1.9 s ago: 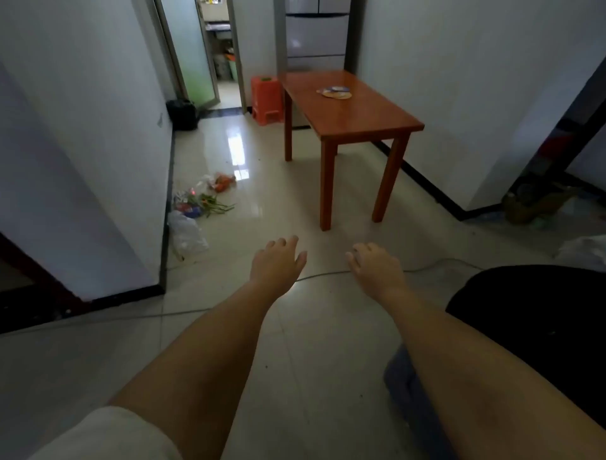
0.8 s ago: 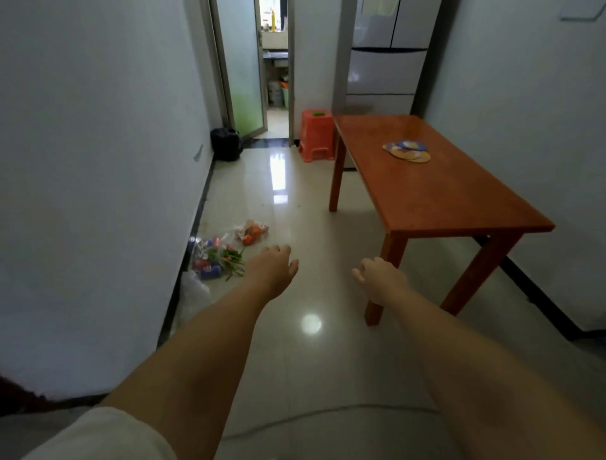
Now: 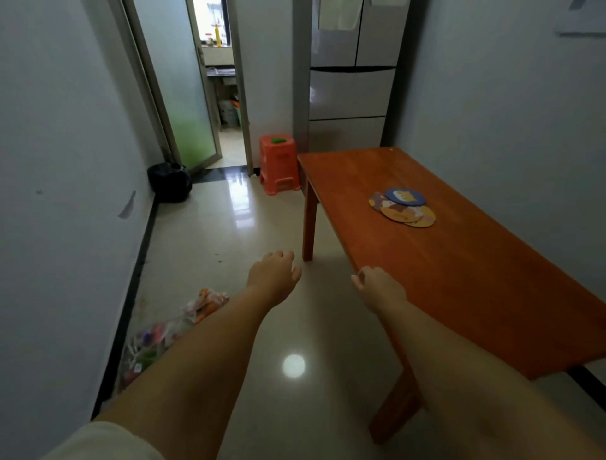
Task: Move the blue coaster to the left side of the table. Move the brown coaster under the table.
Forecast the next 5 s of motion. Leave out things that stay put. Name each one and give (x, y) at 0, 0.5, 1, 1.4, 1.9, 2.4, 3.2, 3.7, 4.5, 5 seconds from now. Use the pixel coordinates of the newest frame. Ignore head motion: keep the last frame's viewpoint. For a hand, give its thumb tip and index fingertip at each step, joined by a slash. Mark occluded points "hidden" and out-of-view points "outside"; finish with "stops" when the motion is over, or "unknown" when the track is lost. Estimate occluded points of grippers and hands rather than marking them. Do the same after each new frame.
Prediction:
blue dog coaster: (404, 196) (404, 196) (404, 196) (403, 195) (404, 207) (392, 187) (334, 173) stops
left hand: (299, 264)/(290, 256) (309, 188)/(305, 189) (360, 173)/(358, 174) (385, 180)/(384, 182) (392, 190)/(388, 194) (374, 176)/(373, 169) (324, 164)/(321, 157) (328, 168)/(325, 162) (366, 164)/(367, 165) (391, 193)/(388, 196)
right hand: (353, 275)/(361, 279) (344, 200)/(350, 208) (393, 189)/(396, 198) (413, 193)/(416, 199) (421, 203)/(416, 205) (408, 184)/(408, 187) (345, 174)/(345, 173) (347, 178)/(346, 179) (381, 185)/(387, 191) (417, 219)/(424, 226)

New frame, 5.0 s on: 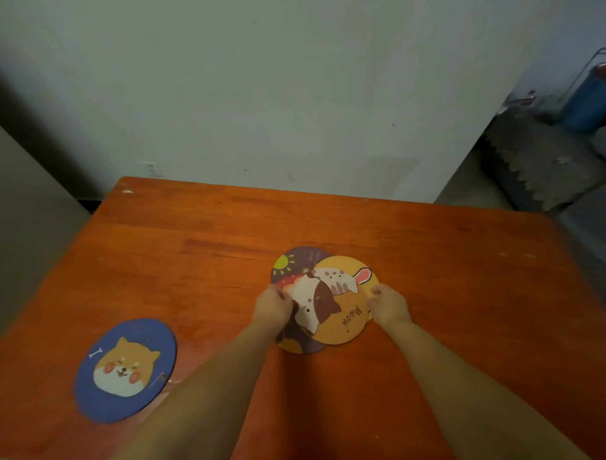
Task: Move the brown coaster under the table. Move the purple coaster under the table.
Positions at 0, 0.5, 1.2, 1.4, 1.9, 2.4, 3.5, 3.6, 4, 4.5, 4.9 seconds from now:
orange and brown cat coaster: (329, 306) (331, 306) (474, 379) (479, 404) (473, 404) stops
purple coaster with pink bear: (294, 336) (294, 336) (294, 336) (294, 336) (294, 336) (294, 336) (417, 310) (478, 327) outside outside outside
left hand: (285, 292)/(284, 299) (291, 299)/(293, 304) (421, 359)/(428, 360) (424, 384)/(434, 383) (420, 380)/(412, 371) (322, 336)/(307, 333) (372, 298)/(374, 303) (427, 307)/(433, 314) outside outside outside
right hand: (374, 298)/(375, 290) (371, 295)/(368, 296) (518, 367)/(510, 360) (521, 388)/(514, 384) (508, 382)/(509, 379) (417, 322)/(415, 323) (459, 305)/(462, 308) (522, 328)/(525, 332) outside outside outside

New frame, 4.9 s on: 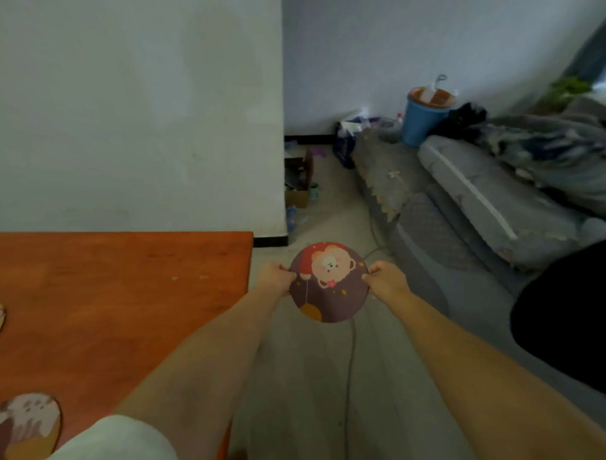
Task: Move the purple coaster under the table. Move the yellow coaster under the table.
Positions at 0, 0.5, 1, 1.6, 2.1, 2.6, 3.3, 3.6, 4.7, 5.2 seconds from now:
purple coaster with pink bear: (329, 282) (272, 266) (184, 312) (181, 338) (178, 343) stops
yellow rabbit coaster: (2, 317) (2, 317) (2, 317) (2, 317) (2, 317) (2, 317) (2, 317) (2, 317) outside (93, 267)
left hand: (293, 275)/(292, 275) (239, 287)/(241, 286) (155, 353)/(155, 352) (154, 383)/(153, 383) (120, 303)/(113, 309) (133, 198)/(134, 205) (55, 226)/(68, 230) outside (19, 318)/(18, 329) (128, 279)/(125, 281)
right hand: (363, 277)/(367, 279) (288, 244)/(297, 242) (193, 280)/(197, 279) (184, 308)/(186, 301) (167, 238)/(178, 237) (162, 166)/(171, 166) (64, 182)/(70, 187) outside/(7, 226) outside (59, 273)/(57, 267)

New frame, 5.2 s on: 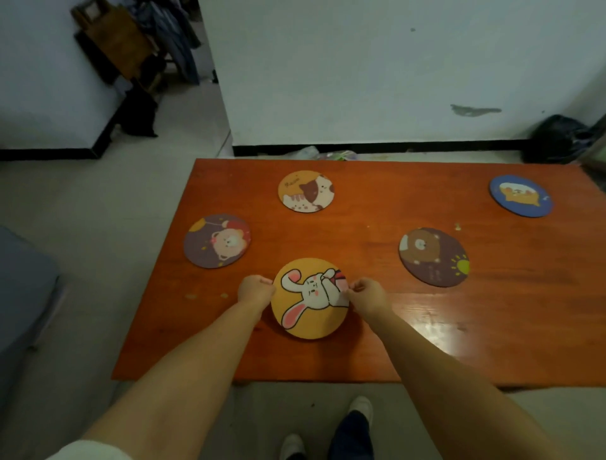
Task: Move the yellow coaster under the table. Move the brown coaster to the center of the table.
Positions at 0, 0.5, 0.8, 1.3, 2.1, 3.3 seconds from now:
yellow rabbit coaster: (311, 298) (307, 316) stops
brown bear and sun coaster: (434, 257) (434, 257) (434, 257) (433, 257) (454, 256) (583, 315)
left hand: (271, 289)/(274, 286) (270, 298)/(263, 292) (315, 270)/(309, 270) (393, 247)/(400, 249) (418, 243)/(422, 243) (549, 302)/(543, 305)
right hand: (344, 291)/(348, 295) (337, 297)/(348, 302) (381, 284)/(387, 282) (465, 252)/(470, 253) (486, 252)/(494, 253) outside

